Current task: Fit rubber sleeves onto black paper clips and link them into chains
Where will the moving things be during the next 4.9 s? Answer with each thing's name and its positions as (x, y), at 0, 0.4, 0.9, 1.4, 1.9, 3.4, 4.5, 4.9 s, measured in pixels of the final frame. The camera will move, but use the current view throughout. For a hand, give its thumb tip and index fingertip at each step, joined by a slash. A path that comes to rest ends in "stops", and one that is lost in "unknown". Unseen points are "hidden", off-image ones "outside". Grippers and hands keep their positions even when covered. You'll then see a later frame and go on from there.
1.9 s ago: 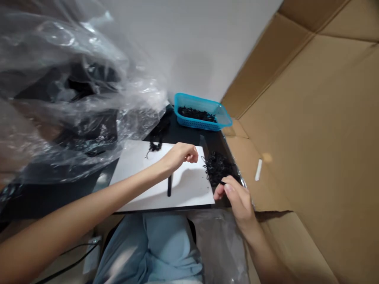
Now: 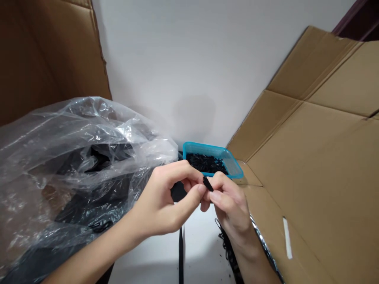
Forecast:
black sleeved paper clip: (208, 184) (203, 185) (206, 184) (219, 217) (243, 257) (274, 243) (272, 254) (269, 254)
left hand: (206, 186)/(207, 196) (198, 185)/(198, 196) (200, 188)/(200, 195) (213, 221)/(210, 225) (194, 214)/(193, 218) (257, 237)/(262, 249) (270, 244)/(268, 254) (261, 231)/(265, 252)
right hand: (208, 194)/(211, 202) (202, 192)/(205, 202) (205, 191)/(209, 204) (220, 221)/(228, 234) (248, 267)/outside (276, 251)/(285, 281) (262, 228)/outside (270, 244)/outside

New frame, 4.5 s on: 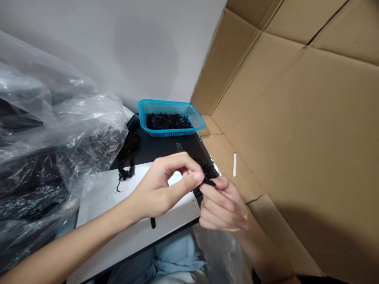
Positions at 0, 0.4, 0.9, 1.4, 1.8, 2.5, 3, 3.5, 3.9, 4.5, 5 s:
chain of black paper clips: (127, 163) (127, 163) (127, 166) (126, 169) (120, 162) (97, 170) (108, 167) (116, 175) (121, 168) (131, 156) (120, 174)
left hand: (204, 175)/(202, 184) (197, 167)/(200, 183) (170, 151)/(167, 152) (120, 188)/(126, 180) (114, 158)/(116, 159) (53, 149)/(83, 166) (99, 175)/(100, 171) (103, 159)/(104, 167) (94, 148)/(108, 157) (86, 152)/(85, 152) outside
right hand: (206, 166)/(223, 207) (207, 175)/(223, 208) (211, 187)/(219, 194) (181, 207)/(188, 210) (125, 162)/(134, 152) (98, 160)/(117, 171) (111, 165)/(125, 170) (125, 163)/(131, 171) (121, 154)/(127, 159) (124, 149)/(127, 157) (133, 144)/(133, 143)

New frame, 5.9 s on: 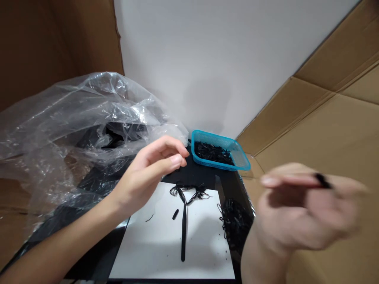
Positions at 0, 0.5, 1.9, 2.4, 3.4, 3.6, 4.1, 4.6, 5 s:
black tweezers: (184, 231) (184, 231) (184, 231) (184, 231) (184, 231) (184, 231) (184, 231) (186, 235) (224, 227)
black sleeved paper clip: (323, 181) (228, 161) hidden hidden hidden hidden hidden hidden hidden
black sleeved paper clip: hidden hidden hidden (206, 177) (213, 191) (216, 208) (180, 231) (152, 230) (163, 228)
left hand: (186, 160)/(187, 160) (132, 121)/(145, 135) unknown
right hand: (288, 176)/(274, 181) (230, 163)/(230, 168) (210, 143)/(208, 149) (213, 177)/(211, 185) (215, 196)/(215, 190) (217, 207)/(221, 213) (255, 217)/(251, 224) (188, 236)/(180, 232) (230, 224)/(230, 221)

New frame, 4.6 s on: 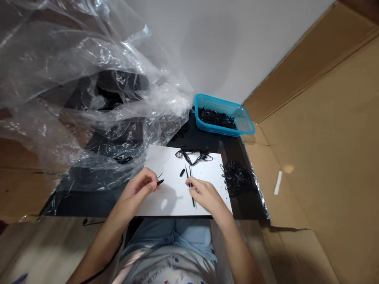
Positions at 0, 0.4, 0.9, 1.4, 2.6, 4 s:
black tweezers: (191, 186) (227, 176) (176, 154) (175, 153) (205, 171) (229, 201)
black sleeved paper clip: (160, 182) (170, 180) (168, 176) (157, 180) (178, 186) (185, 196)
left hand: (157, 181)/(155, 185) (169, 179)/(170, 180) (168, 178)/(167, 177) (155, 180)/(156, 179) (178, 188)/(179, 188) (183, 198)/(187, 197)
right hand: (193, 188)/(185, 185) (232, 175)/(231, 173) (191, 159)/(189, 158) (177, 154)/(177, 156) (207, 170)/(205, 169) (212, 204)/(212, 199)

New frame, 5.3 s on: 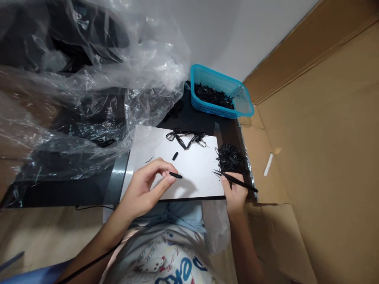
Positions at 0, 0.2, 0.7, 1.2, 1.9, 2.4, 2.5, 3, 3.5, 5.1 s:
black tweezers: (236, 181) (247, 192) (230, 189) (244, 208) (247, 208) (245, 203) (241, 197) (211, 183) (227, 184) (238, 203)
black sleeved paper clip: (176, 175) (181, 178) (178, 180) (195, 174) (195, 185) (195, 187) (195, 187) (199, 199) (193, 188) (198, 197)
left hand: (175, 177)/(176, 176) (178, 180)/(183, 176) (177, 181)/(180, 178) (195, 177)/(198, 177) (195, 185)/(197, 185) (193, 188)/(196, 188) (193, 189)/(196, 189) (196, 199)/(200, 199) (191, 188)/(193, 187) (197, 198)/(200, 196)
right hand: (225, 178)/(226, 177) (227, 183)/(228, 180) (220, 187)/(222, 184) (220, 198)/(225, 192) (224, 200)/(226, 197) (222, 198)/(224, 196) (221, 196)/(224, 195) (210, 185)/(213, 191) (227, 184)/(230, 189) (225, 200)/(228, 204)

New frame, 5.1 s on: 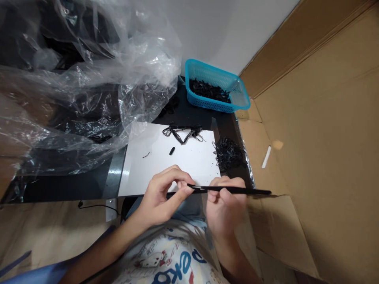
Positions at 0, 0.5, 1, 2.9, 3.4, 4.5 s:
black tweezers: (231, 190) (230, 181) hidden (254, 216) (236, 220) (227, 162)
black sleeved paper clip: (192, 186) (194, 186) (190, 182) (193, 189) (195, 172) (186, 173)
left hand: (191, 188)/(194, 185) (194, 184)/(193, 185) (190, 183)/(193, 182) (192, 188)/(189, 189) (194, 172)/(193, 174) (184, 169)/(181, 174)
right hand: (218, 188)/(221, 192) (218, 181)/(222, 184) unknown

